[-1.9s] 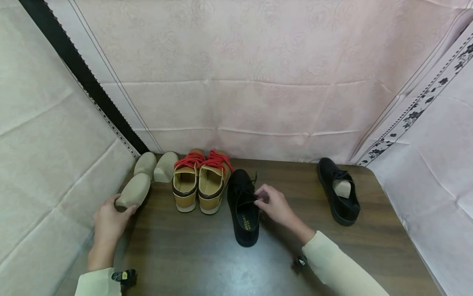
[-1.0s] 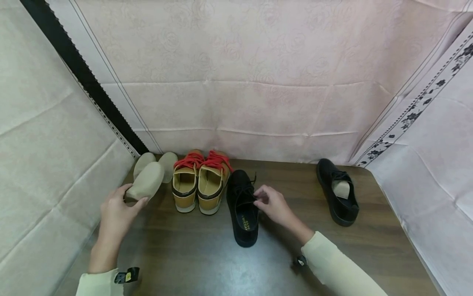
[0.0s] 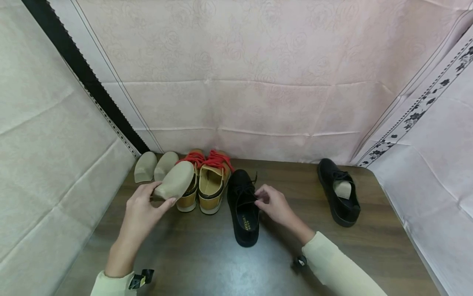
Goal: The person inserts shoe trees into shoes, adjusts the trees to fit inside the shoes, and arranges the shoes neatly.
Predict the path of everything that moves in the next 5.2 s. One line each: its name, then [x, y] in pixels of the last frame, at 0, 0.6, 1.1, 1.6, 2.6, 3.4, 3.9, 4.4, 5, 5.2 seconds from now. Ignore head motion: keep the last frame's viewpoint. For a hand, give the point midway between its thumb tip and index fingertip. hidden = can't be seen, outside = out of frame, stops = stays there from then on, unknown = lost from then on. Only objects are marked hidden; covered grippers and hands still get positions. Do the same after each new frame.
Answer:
beige shoe tree: [176, 181] [198, 186] [216, 197] [232, 211] [247, 219] [250, 218] [251, 218] [251, 214] stops
left hand: [166, 191] [187, 196] [207, 206] [223, 216] [243, 223] [250, 217] [249, 216] [252, 211] [250, 208] [249, 207]

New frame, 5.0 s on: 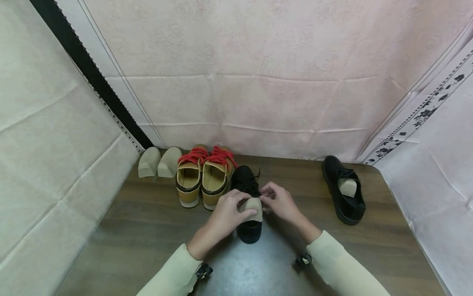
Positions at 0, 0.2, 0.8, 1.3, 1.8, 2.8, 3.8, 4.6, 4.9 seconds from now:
beige shoe tree: [253, 209] [253, 209] [252, 207] [253, 205] [251, 205] [251, 203] [250, 200] [253, 200] [264, 197]
black lace-up shoe: [247, 202] [247, 202] [247, 202] [248, 203] [248, 204] [248, 205] [248, 204] [250, 203] [262, 201]
left hand: [253, 205] [252, 205] [250, 203] [249, 203] [247, 204] [246, 195] [243, 191] [227, 189] [224, 187]
right hand: [258, 195] [258, 196] [258, 196] [258, 196] [258, 197] [258, 197] [256, 196] [262, 194] [273, 192]

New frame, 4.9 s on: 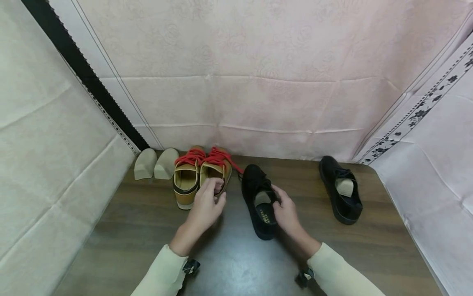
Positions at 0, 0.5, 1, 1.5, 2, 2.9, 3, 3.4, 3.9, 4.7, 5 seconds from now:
beige shoe tree: [262, 198] [269, 199] [273, 198] [293, 195] [308, 194] [315, 186] stops
black lace-up shoe: [260, 201] [266, 200] [269, 199] [289, 197] [304, 194] [311, 188] stops
left hand: [222, 188] [220, 189] [214, 191] [215, 194] [234, 203] [264, 204] [265, 204] unknown
right hand: [271, 193] [271, 198] [275, 204] [296, 202] [311, 201] [318, 193] [318, 192] [318, 192] [318, 192] [275, 183] [253, 182]

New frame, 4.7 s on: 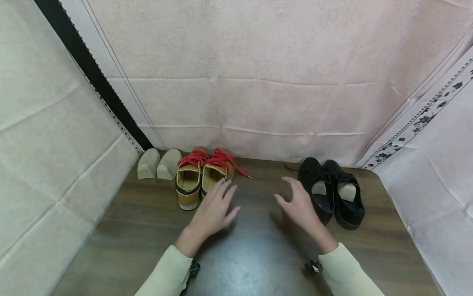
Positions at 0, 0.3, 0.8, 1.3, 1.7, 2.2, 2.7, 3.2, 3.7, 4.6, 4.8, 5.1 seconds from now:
tan shoe with red laces: [217, 177] [217, 177] [217, 177] [215, 180] [220, 182] [237, 187] [255, 193] [269, 200] [272, 205] stops
left hand: [236, 197] [220, 192] [196, 185] [187, 183] [185, 181] [189, 184] [198, 188] [209, 192] [213, 193] [190, 177] [181, 171] [169, 163]
right hand: [277, 186] [255, 184] [226, 180] [222, 180] [230, 179] [248, 180] [268, 189] [284, 198] stops

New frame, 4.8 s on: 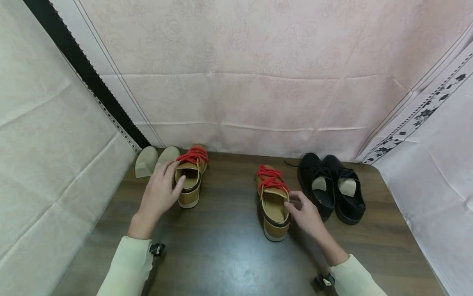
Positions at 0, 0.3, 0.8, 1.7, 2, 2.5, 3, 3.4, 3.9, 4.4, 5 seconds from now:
beige shoe tree: [168, 159] [168, 159] [168, 159] [169, 160] [169, 160] [170, 160] [170, 159] [169, 157] [167, 158] [164, 155] [177, 160]
left hand: [179, 169] [167, 162] [163, 159] [162, 163] [161, 163] [162, 164] [161, 162] [159, 160] [157, 161] [153, 156] [167, 162]

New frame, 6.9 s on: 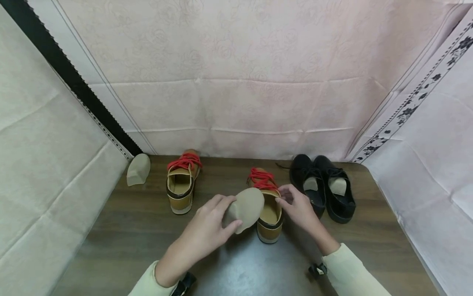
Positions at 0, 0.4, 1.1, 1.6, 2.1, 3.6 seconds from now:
beige shoe tree: [245, 209] [256, 216] [266, 214] [268, 211] [270, 208] [271, 207]
left hand: [237, 211] [250, 216] [263, 212] [268, 209] [270, 204] [265, 200]

